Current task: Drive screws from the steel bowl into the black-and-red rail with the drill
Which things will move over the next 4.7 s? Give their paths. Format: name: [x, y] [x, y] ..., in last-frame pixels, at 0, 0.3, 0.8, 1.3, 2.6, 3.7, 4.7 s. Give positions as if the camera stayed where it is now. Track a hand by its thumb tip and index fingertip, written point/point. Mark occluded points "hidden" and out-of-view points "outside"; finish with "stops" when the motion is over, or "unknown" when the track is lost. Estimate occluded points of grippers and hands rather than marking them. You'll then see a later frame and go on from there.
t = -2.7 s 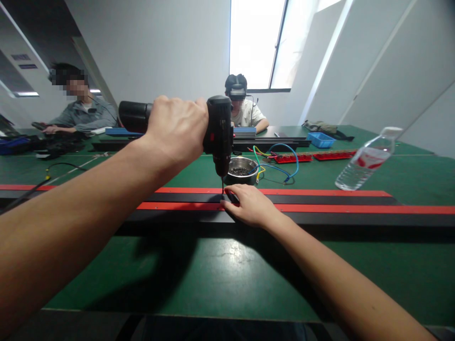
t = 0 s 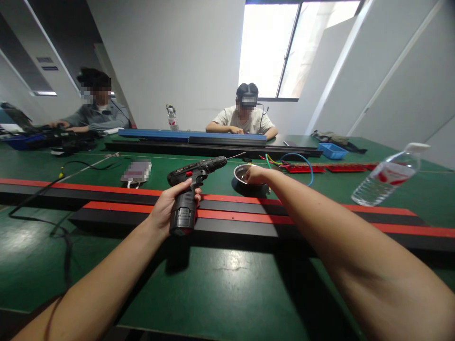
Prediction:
black cordless drill: [188, 187] [188, 186] [192, 188] [191, 189] [200, 193] stops
small dark screw: hidden hidden hidden [247, 176] [272, 182] stops
left hand: [192, 183]/[196, 183] [192, 183]/[198, 183] [195, 187]/[199, 187] [196, 189]/[200, 189] [203, 205]/[205, 197] stops
right hand: [245, 186]/[246, 183] [247, 186]/[248, 182] [250, 177]/[251, 176] [244, 177]/[249, 181] [272, 178]/[273, 186] [272, 180]/[272, 188] [273, 181]/[273, 190]

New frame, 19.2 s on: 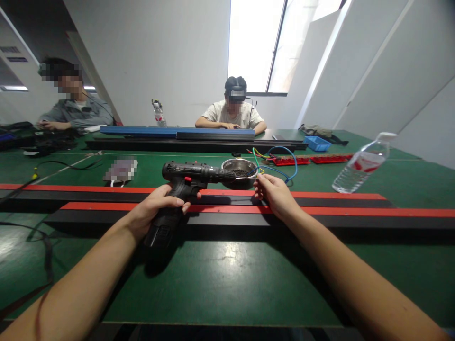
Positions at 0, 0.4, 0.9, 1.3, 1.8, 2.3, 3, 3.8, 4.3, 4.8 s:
black cordless drill: [183, 189] [184, 190] [184, 191] [183, 190] [182, 189] [182, 190] [182, 189] [182, 189] [184, 189] [171, 182]
small dark screw: [255, 177] [257, 178] [256, 179] [256, 179] [256, 177] [257, 177] [256, 177] [256, 177] [257, 178] [247, 183]
left hand: [188, 201]/[193, 194] [188, 202]/[195, 194] [188, 202]/[191, 194] [185, 201]/[194, 194] [184, 201]/[194, 191] [183, 201]/[195, 193] [184, 200]/[195, 192] [183, 199]/[195, 191] [185, 199]/[195, 191] [174, 192]/[179, 187]
right hand: [255, 172]/[256, 185] [255, 171]/[256, 187] [254, 174]/[259, 192] [255, 174]/[256, 186] [255, 173]/[259, 186] [257, 174]/[259, 186] [256, 174]/[260, 185] [257, 175]/[260, 182] [256, 176]/[259, 184] [246, 183]/[250, 188]

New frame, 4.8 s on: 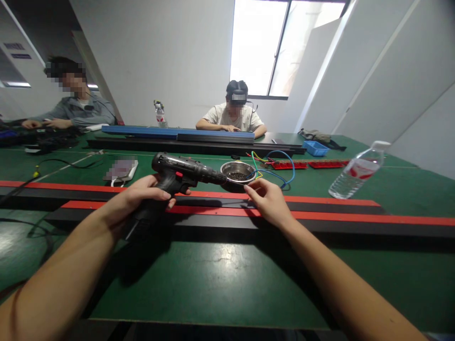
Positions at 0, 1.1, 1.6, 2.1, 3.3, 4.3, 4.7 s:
black cordless drill: [171, 184] [144, 162] [187, 146] hidden [189, 142] [183, 142] [181, 143]
small dark screw: [245, 187] [217, 215] [217, 214] hidden [218, 213] stops
left hand: [174, 194]/[178, 189] [148, 167]/[161, 149] [184, 165]/[183, 149] unknown
right hand: [244, 187]/[248, 192] [219, 238]/[215, 209] [221, 235]/[215, 214] [222, 233]/[215, 213] stops

